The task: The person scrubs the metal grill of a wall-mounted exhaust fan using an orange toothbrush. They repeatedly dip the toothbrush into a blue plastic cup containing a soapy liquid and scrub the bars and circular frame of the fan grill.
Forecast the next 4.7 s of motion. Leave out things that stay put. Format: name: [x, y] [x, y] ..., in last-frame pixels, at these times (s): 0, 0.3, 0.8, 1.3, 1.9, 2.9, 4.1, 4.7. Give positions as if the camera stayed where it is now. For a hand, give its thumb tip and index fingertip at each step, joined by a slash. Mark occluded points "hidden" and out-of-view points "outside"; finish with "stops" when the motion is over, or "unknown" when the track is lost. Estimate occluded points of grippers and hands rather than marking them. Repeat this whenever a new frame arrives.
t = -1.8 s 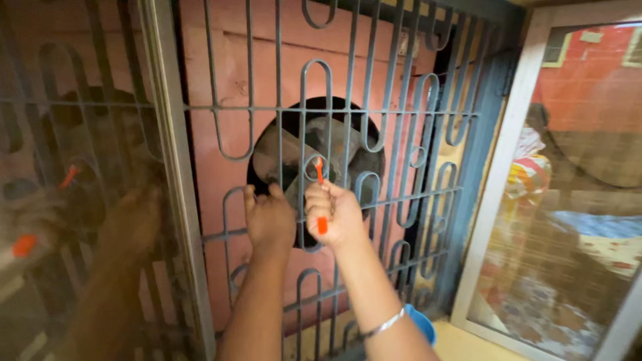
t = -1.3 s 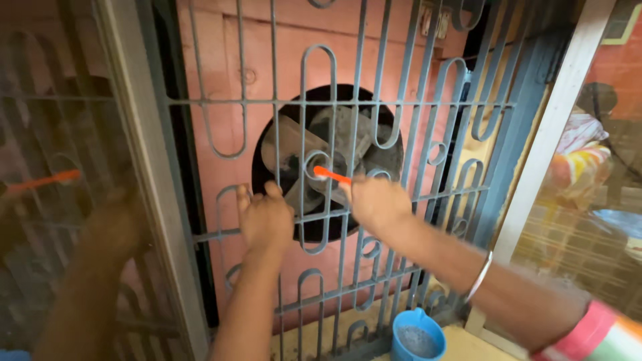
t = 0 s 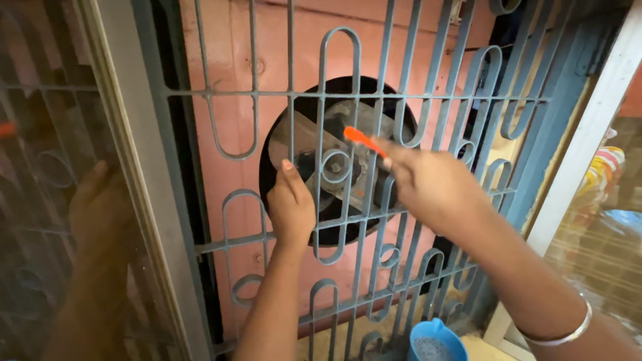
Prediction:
orange toothbrush: [381, 151] [352, 157] [355, 174] [367, 151] [351, 190] [363, 160] [337, 184] [359, 164]
left hand: [287, 161]/[300, 168] [287, 162]/[302, 167] [284, 164]/[300, 170] [287, 167]/[301, 176] [285, 166]/[302, 179] [287, 165]/[303, 188] [285, 167]/[301, 178] [286, 167]/[301, 188]
right hand: [397, 166]/[378, 141] [353, 163]/[343, 152] [360, 182]/[340, 165] [381, 162]/[365, 141] [362, 205]/[347, 185] [374, 176]/[365, 161] [344, 200]/[344, 176] [359, 179]/[351, 158]

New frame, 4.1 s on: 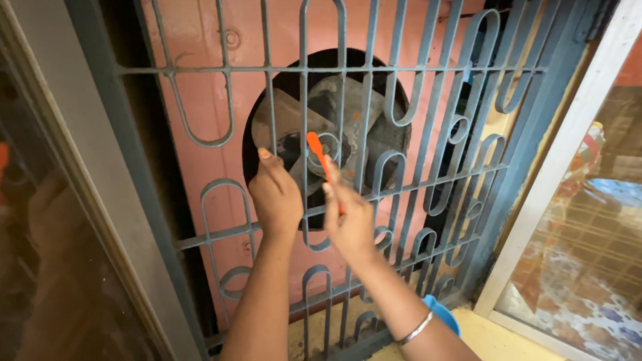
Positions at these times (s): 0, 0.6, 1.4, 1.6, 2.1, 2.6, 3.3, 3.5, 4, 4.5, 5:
orange toothbrush: [325, 167] [347, 145] [352, 130] [342, 134] [374, 141] [412, 219] [433, 284] [437, 296] [445, 320] [452, 321] [471, 311]
left hand: [267, 151]/[285, 161] [268, 151]/[286, 173] [267, 154]/[285, 165] [266, 151]/[286, 159] [266, 152]/[284, 159] [271, 154]/[283, 159] [268, 154]/[271, 176] stops
right hand: [332, 184]/[332, 158] [348, 161]/[339, 138] [355, 150]/[356, 143] [348, 145]/[346, 142] [382, 150]/[368, 142] [426, 217]/[401, 219] [429, 330]/[428, 324] [437, 335]/[430, 325] [463, 321]/[462, 315] [478, 315]/[470, 313] [475, 305]/[472, 304]

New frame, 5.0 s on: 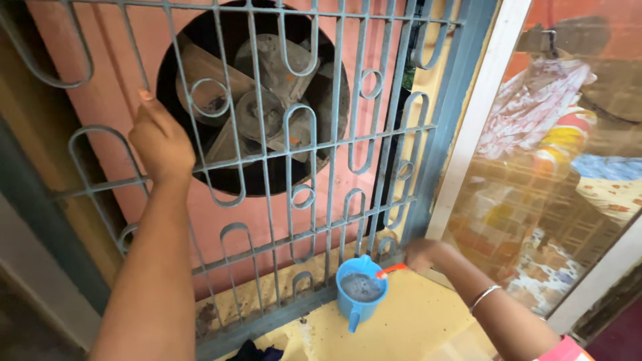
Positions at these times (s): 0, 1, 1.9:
orange toothbrush: [399, 267] [214, 86] [164, 17]
left hand: [144, 93]/[169, 124] [141, 85]/[171, 114] [147, 92]/[178, 105]
right hand: [402, 261]/[402, 261] [233, 105]/[214, 76] [204, 78]/[182, 41]

